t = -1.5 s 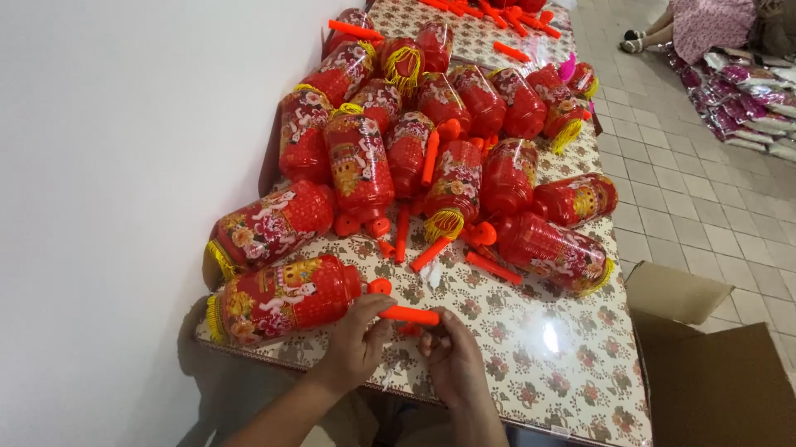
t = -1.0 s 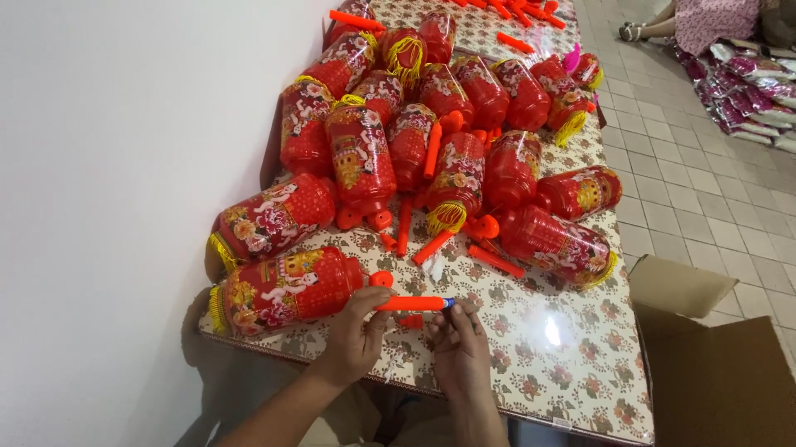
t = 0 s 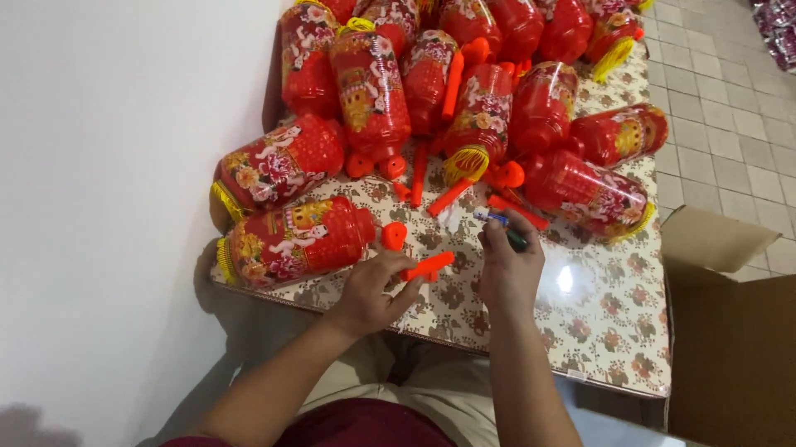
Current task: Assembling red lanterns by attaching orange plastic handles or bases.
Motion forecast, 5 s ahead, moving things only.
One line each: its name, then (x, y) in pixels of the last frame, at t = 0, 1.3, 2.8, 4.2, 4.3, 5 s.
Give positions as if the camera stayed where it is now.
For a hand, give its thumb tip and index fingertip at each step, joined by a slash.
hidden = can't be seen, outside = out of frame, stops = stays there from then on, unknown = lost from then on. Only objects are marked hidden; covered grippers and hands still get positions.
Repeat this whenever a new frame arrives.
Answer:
orange plastic handle tube: (427, 267) (428, 272) (432, 266) (434, 259) (432, 259) (461, 270)
small batteries: (500, 226) (473, 207) (467, 213) stops
left hand: (421, 279)/(417, 267) (426, 283)/(423, 272) (417, 276)/(413, 266) (419, 272)/(417, 261) (418, 271)/(416, 260) (435, 285)/(439, 253)
right hand: (495, 220)/(505, 214) (468, 214)/(476, 200) (463, 253)/(487, 227) (484, 204)/(479, 191) (484, 206)/(480, 191) (472, 271)/(469, 256)

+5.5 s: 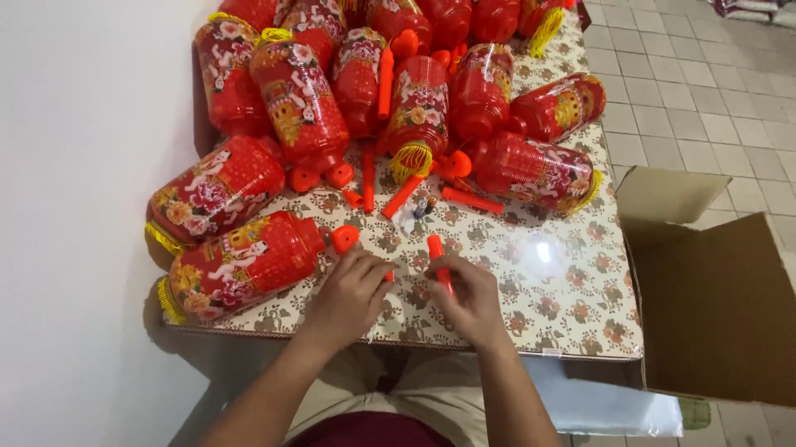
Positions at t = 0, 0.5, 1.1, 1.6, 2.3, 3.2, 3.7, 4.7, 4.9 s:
orange plastic handle tube: (440, 264) (419, 274) (408, 283) (406, 283) (402, 281) (409, 285) (409, 289) (410, 294) (412, 294)
left hand: (393, 282)/(398, 268) (396, 290)/(398, 271) (393, 289)/(397, 270) (395, 290)/(387, 272) (380, 292)/(393, 269) (381, 292)/(392, 274) (377, 295)/(393, 275) (403, 305)/(396, 280) (399, 301)/(394, 285)
right hand: (431, 284)/(425, 266) (417, 280)/(416, 267) (407, 291)/(408, 275) (407, 290)/(410, 276) (415, 287)/(412, 269) (409, 291)/(412, 279) (408, 298)/(411, 278) (406, 303)/(404, 281) (405, 305)/(402, 286)

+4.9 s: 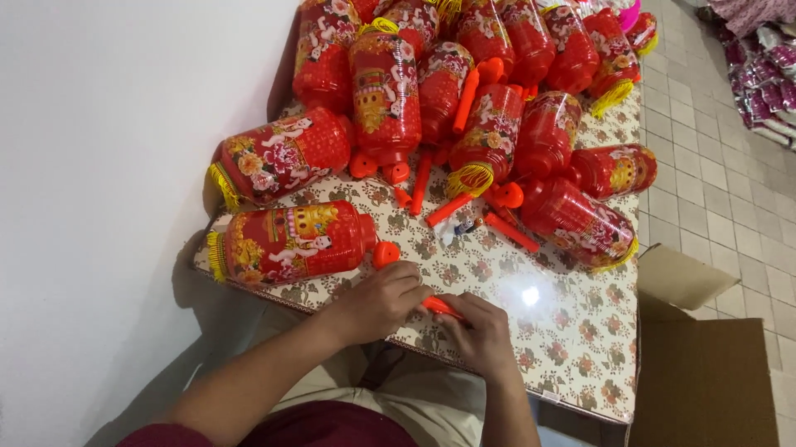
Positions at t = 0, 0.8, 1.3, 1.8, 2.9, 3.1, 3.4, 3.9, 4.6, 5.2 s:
orange plastic handle tube: (443, 308) (437, 301) (438, 296) (458, 289) (453, 290) (451, 291) (445, 288) (458, 292) (460, 280) (456, 294)
white tissue: (445, 232) (445, 234) (473, 282) (435, 292) (449, 279) (453, 281) (473, 274) (459, 282) (425, 277) (442, 280)
left hand: (428, 311)/(429, 294) (426, 301)/(426, 289) (426, 302)/(425, 290) (428, 301)/(427, 288) (426, 302)/(427, 288) (425, 303)/(425, 289) (427, 302)/(427, 287) (429, 304)/(433, 280) (422, 291)/(417, 285) (417, 294)/(428, 279)
right hand: (435, 316)/(434, 297) (431, 248)/(433, 247) (455, 273)/(453, 260) (439, 297)/(435, 290) (441, 297)/(447, 285) (448, 293)/(455, 281) (464, 292)/(470, 276) (457, 296)/(463, 282) (427, 301)/(427, 282) (440, 302)/(442, 285)

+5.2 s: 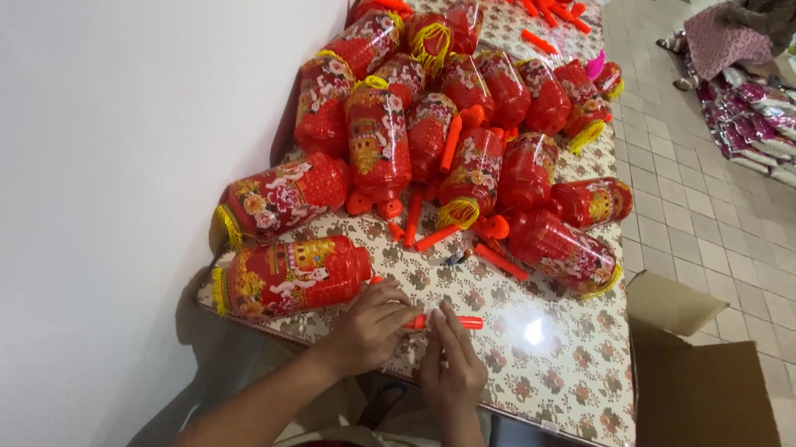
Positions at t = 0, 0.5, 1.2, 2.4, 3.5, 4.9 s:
orange plastic handle tube: (448, 322) (448, 327) (455, 325) (447, 322) (443, 311) (423, 322)
white tissue: (434, 309) (433, 313) (429, 317) (495, 322) (482, 313) hidden
right hand: (433, 330)/(434, 313) (430, 329)/(437, 313) (429, 332)/(430, 318) (509, 325)/(510, 312) (478, 321)/(484, 309) (430, 332)/(426, 317)

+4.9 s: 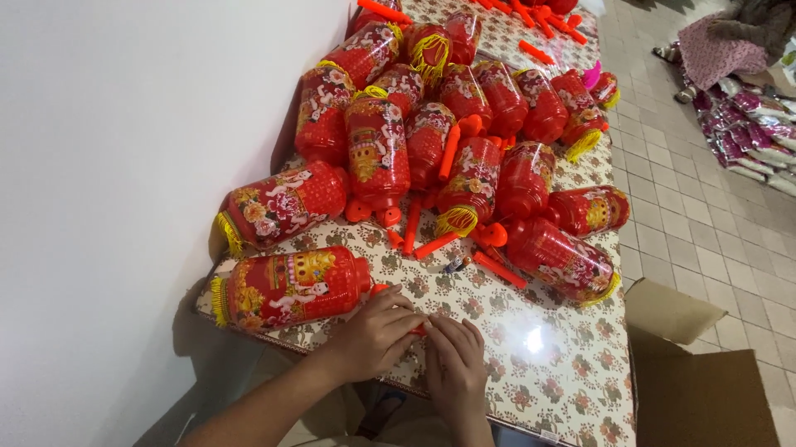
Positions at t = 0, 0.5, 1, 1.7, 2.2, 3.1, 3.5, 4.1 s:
orange plastic handle tube: (422, 329) (426, 331) (426, 332) (421, 334) (423, 330) (437, 336) (430, 334) (429, 333)
right hand: (429, 340)/(425, 325) (429, 336)/(431, 318) (428, 342)/(431, 319) (429, 344)/(429, 327) (429, 343)/(429, 321) (456, 341)/(451, 325) (425, 347)/(428, 320) (423, 343)/(426, 317)

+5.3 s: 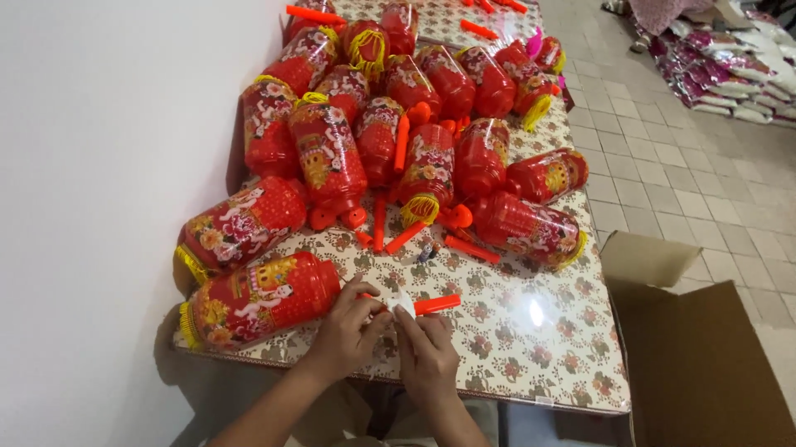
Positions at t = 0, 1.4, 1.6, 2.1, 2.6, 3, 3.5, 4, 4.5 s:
white tissue: (402, 304) (403, 302) (403, 303) (404, 310) (411, 312) (426, 302) (407, 308) (448, 304) (459, 308)
left hand: (387, 318)/(383, 317) (396, 335)/(395, 319) (389, 327)/(391, 316) (391, 328)/(405, 312) (395, 327)/(404, 305) (389, 326)/(399, 301) (386, 326)/(394, 298) (388, 331)/(388, 321) (391, 331)/(390, 322)
right hand: (398, 326)/(399, 307) (407, 329)/(407, 309) (407, 330)/(407, 312) (409, 330)/(412, 325) (407, 328)/(410, 314) (420, 315)/(421, 310) (399, 321)/(403, 308) (445, 316)/(451, 303) (456, 314)/(460, 302)

